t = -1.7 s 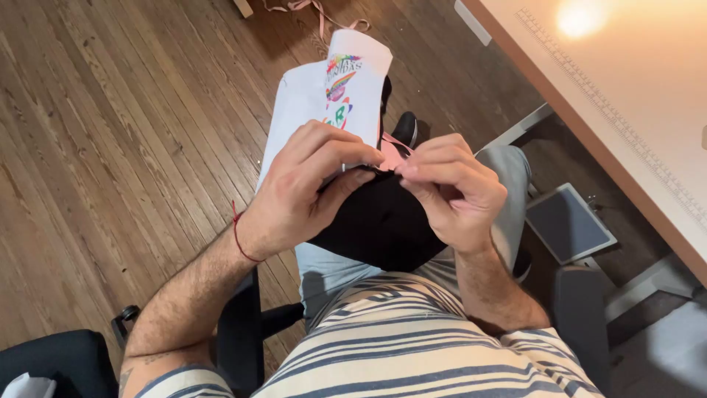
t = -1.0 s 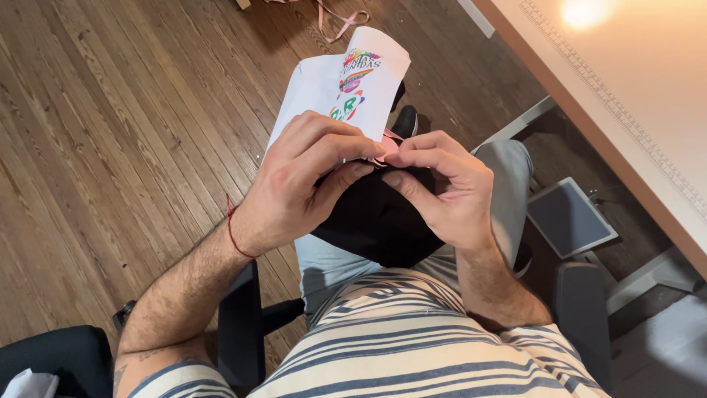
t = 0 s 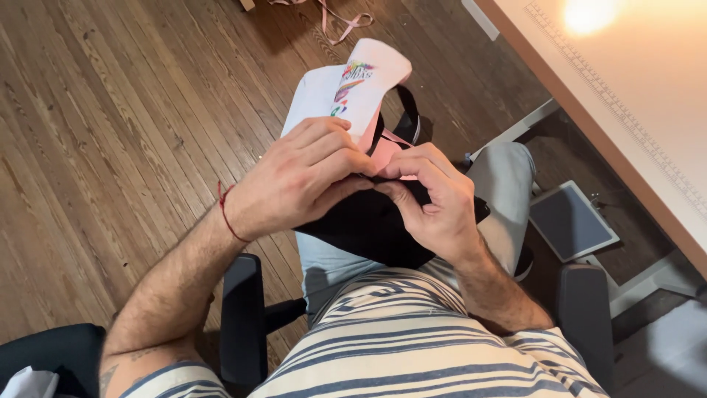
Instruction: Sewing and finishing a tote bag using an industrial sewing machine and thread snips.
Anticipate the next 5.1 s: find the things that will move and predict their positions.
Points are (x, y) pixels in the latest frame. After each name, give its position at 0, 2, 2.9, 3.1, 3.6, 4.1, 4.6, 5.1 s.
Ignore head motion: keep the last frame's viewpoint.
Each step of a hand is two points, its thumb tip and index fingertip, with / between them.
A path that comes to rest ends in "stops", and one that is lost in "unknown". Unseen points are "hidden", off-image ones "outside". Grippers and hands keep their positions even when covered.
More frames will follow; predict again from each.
black, blue and pink tote bag: (362, 190) outside (592, 103) (596, 101) (583, 98) (603, 109) (605, 119) (597, 119)
left hand: (362, 189)/(367, 168) outside outside outside outside outside outside outside
right hand: (385, 182)/(391, 172) outside outside outside outside outside outside outside

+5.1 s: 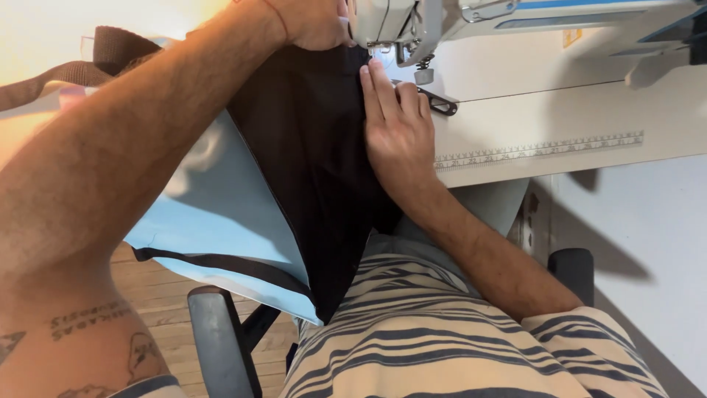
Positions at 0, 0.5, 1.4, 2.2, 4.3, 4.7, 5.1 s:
black, blue and pink tote bag: (271, 177) (262, 170) (260, 172) (264, 170) (273, 177) (256, 168) (248, 167)
left hand: (352, 36)/(351, 34) (359, 54)/(346, 38) (357, 58)/(340, 55) (355, 45)/(342, 41) (344, 39)/(337, 37) (335, 116)/(359, 64) (336, 134)/(359, 65)

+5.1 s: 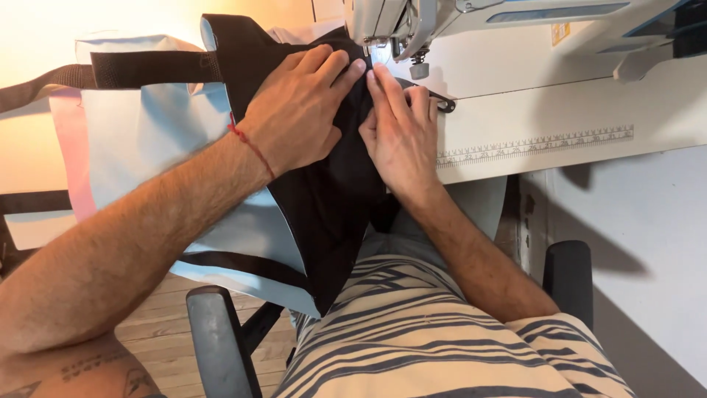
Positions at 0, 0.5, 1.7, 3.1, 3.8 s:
left hand: (336, 132)/(357, 64) (338, 137)/(355, 65) (363, 163)/(354, 68) (360, 151)/(355, 58) (360, 146)/(353, 52)
right hand: (376, 117)/(373, 73) (373, 116)/(374, 77) (605, 108)/(634, 73) (590, 107)/(621, 70) (588, 108)/(622, 70)

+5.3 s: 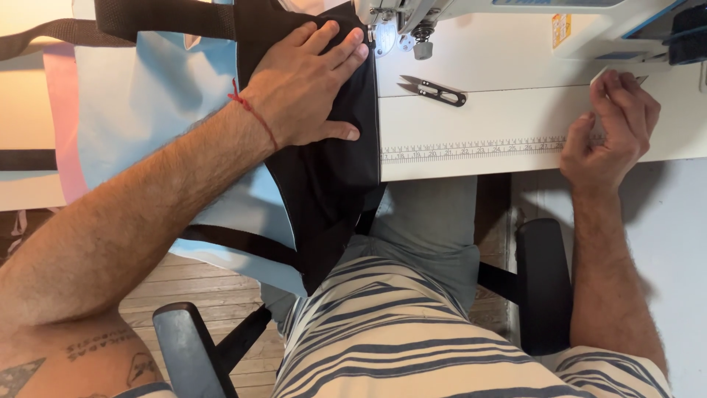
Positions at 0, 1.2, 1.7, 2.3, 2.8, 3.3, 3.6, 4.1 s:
left hand: (354, 137)/(359, 45) (355, 134)/(359, 39) (352, 124)/(357, 31) (353, 131)/(358, 39) (352, 139)/(358, 48) (353, 143)/(360, 53) (352, 137)/(358, 47) (353, 130)/(358, 40)
right hand: (591, 118)/(594, 85) (585, 114)/(617, 76) (587, 112)/(617, 74) (594, 119)/(596, 82) (591, 122)/(594, 84) (591, 116)/(620, 75) stops

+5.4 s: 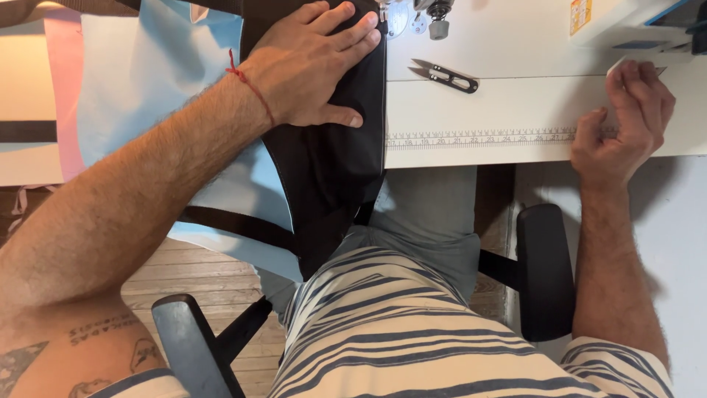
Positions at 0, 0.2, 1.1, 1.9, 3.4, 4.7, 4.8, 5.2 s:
black, blue and pink tote bag: (234, 127) (234, 128) (230, 117) (173, 126) (165, 114) (216, 156) (225, 160) (196, 190)
black thread snips: (446, 76) (446, 76) (446, 76) (429, 80) (355, 66) (456, 87) stops
left hand: (357, 125)/(369, 33) (357, 126)/(369, 32) (353, 125)/(363, 32) (314, 134)/(302, 39) (307, 132)/(292, 35) outside (287, 24)/(243, 19) (168, 46)/(117, 59)
right hand: (604, 112)/(611, 71) (603, 106)/(636, 65) unknown

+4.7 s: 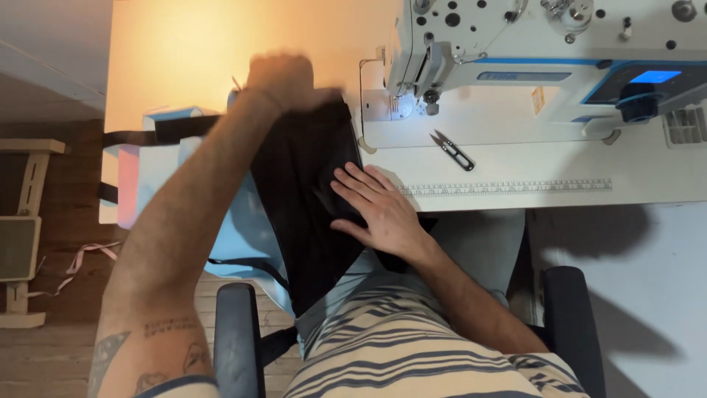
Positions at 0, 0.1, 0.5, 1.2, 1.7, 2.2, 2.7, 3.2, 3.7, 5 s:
black, blue and pink tote bag: (271, 199) (277, 203) (257, 219) outside outside outside outside outside outside outside
left hand: (336, 81)/(300, 72) (329, 111)/(299, 109) (264, 118)/(231, 127) outside outside outside outside outside outside outside
right hand: (335, 223)/(335, 181) (337, 220)/(337, 185) (335, 191)/(338, 178) (170, 354)/(194, 361) outside outside outside outside outside outside

